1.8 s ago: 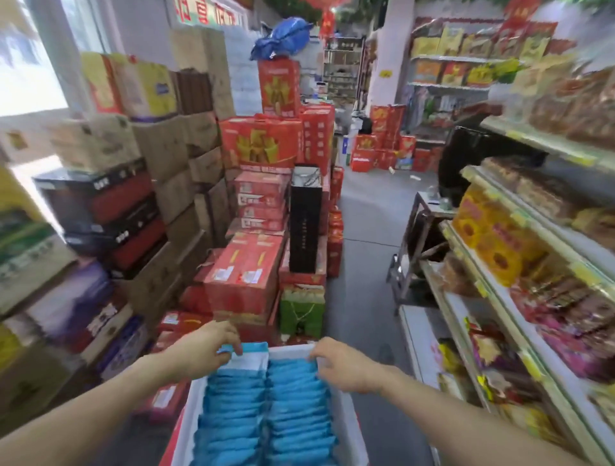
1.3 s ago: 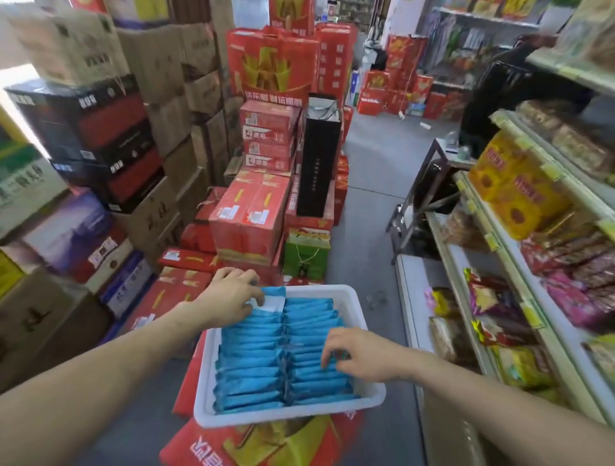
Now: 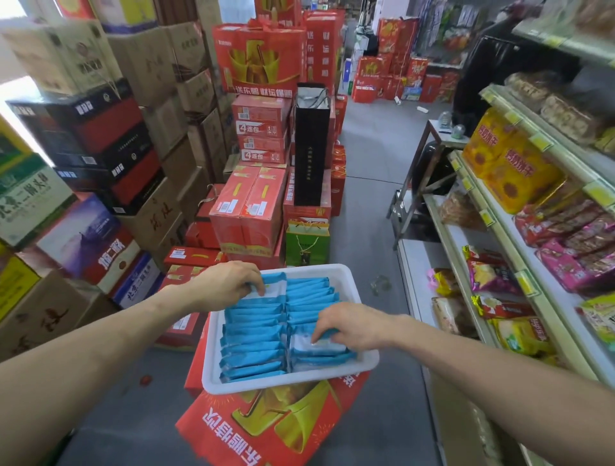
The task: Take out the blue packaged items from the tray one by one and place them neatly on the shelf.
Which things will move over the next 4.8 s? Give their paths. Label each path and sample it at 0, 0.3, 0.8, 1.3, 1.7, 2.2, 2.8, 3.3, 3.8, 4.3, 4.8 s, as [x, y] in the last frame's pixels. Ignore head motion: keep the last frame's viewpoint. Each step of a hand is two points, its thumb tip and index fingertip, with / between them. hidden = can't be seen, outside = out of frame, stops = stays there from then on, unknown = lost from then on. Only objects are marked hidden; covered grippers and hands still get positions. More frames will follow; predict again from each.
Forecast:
blue and white wipes packet: [263, 287] [323, 241] outside hidden hidden hidden hidden hidden hidden hidden hidden
blue and white wipes packet: [318, 341] [404, 237] outside hidden hidden hidden hidden hidden hidden hidden hidden
blue and white wipes packet: hidden hidden hidden hidden hidden hidden hidden hidden hidden [311, 356] [332, 344]
left hand: [251, 289]/[263, 296] [315, 239]/[330, 242] outside unknown
right hand: [335, 337]/[314, 341] [423, 235]/[398, 231] outside unknown

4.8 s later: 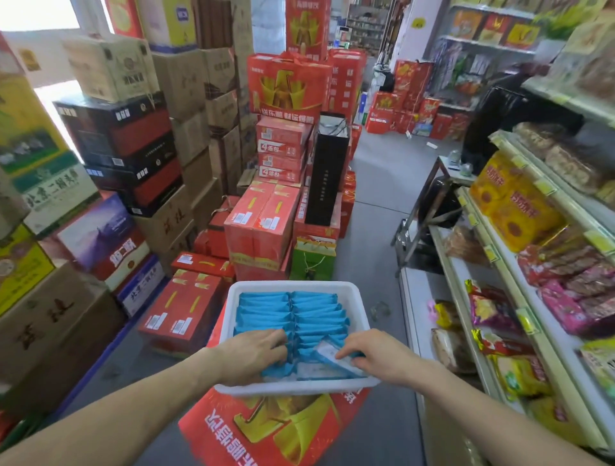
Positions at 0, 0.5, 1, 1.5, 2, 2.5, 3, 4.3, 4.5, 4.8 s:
blue and white wipes packet: [274, 371] [277, 372] [312, 281] outside outside outside outside outside stops
blue and white wipes packet: [337, 357] [347, 340] [443, 286] outside hidden hidden hidden hidden hidden hidden
left hand: [270, 364]/[279, 359] [264, 374]/[269, 379] [317, 261]/[335, 275] outside outside outside outside unknown
right hand: [353, 356]/[336, 354] [359, 339]/[342, 336] [459, 276]/[437, 281] outside unknown

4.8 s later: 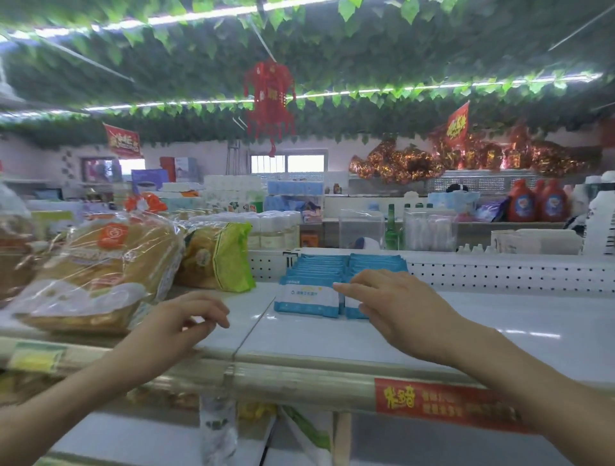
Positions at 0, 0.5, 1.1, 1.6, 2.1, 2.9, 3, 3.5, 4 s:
blue and white wipes packet: hidden hidden hidden hidden hidden hidden hidden [386, 255] [383, 242]
blue and white wipes packet: hidden hidden hidden hidden hidden hidden outside [485, 267] [435, 273]
left hand: [210, 324]/[228, 330] outside unknown
right hand: [362, 304]/[335, 280] outside unknown

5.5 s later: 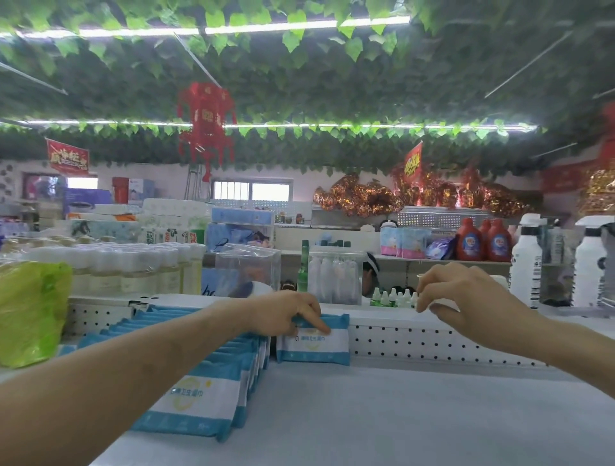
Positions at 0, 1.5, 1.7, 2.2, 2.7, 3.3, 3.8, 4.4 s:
blue and white wipes packet: hidden hidden hidden hidden hidden hidden [207, 322] [257, 305]
blue and white wipes packet: hidden hidden hidden hidden hidden outside [325, 352] [313, 343]

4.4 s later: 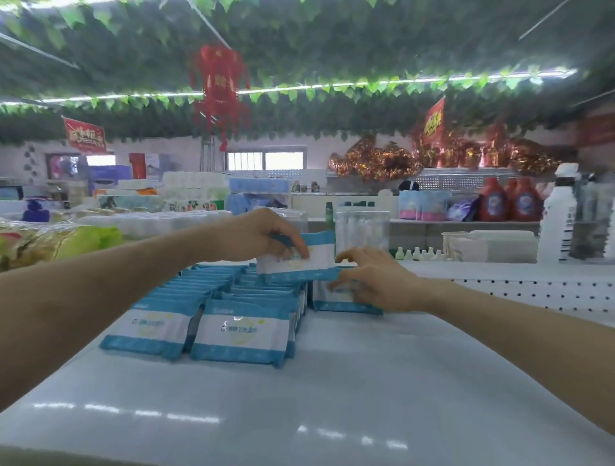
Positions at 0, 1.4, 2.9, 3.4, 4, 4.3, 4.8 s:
blue and white wipes packet: [296, 258] hidden hidden hidden hidden [303, 353] hidden
blue and white wipes packet: hidden hidden hidden hidden hidden outside [269, 258]
blue and white wipes packet: hidden hidden hidden hidden hidden [143, 347] [371, 302]
left hand: [289, 248]/[307, 253] outside unknown
right hand: [355, 297]/[333, 284] [74, 302]/[32, 296] unknown

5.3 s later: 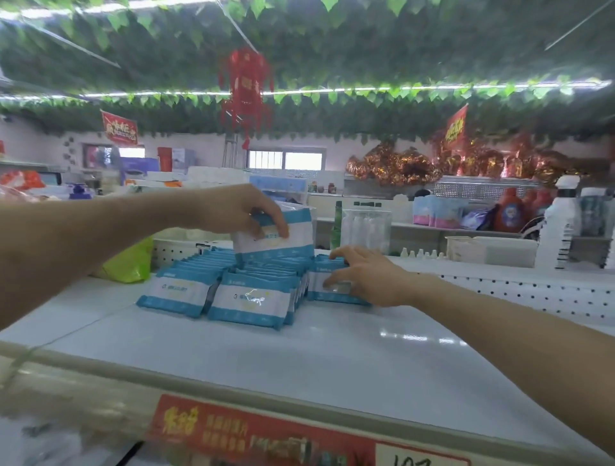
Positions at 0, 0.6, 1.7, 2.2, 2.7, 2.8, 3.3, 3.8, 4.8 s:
blue and white wipes packet: [274, 235] [334, 280] hidden hidden hidden hidden hidden hidden [342, 294]
left hand: [265, 233]/[287, 233] [327, 282]/[345, 286] unknown
right hand: [351, 291]/[325, 283] [452, 249]/[424, 249] outside unknown

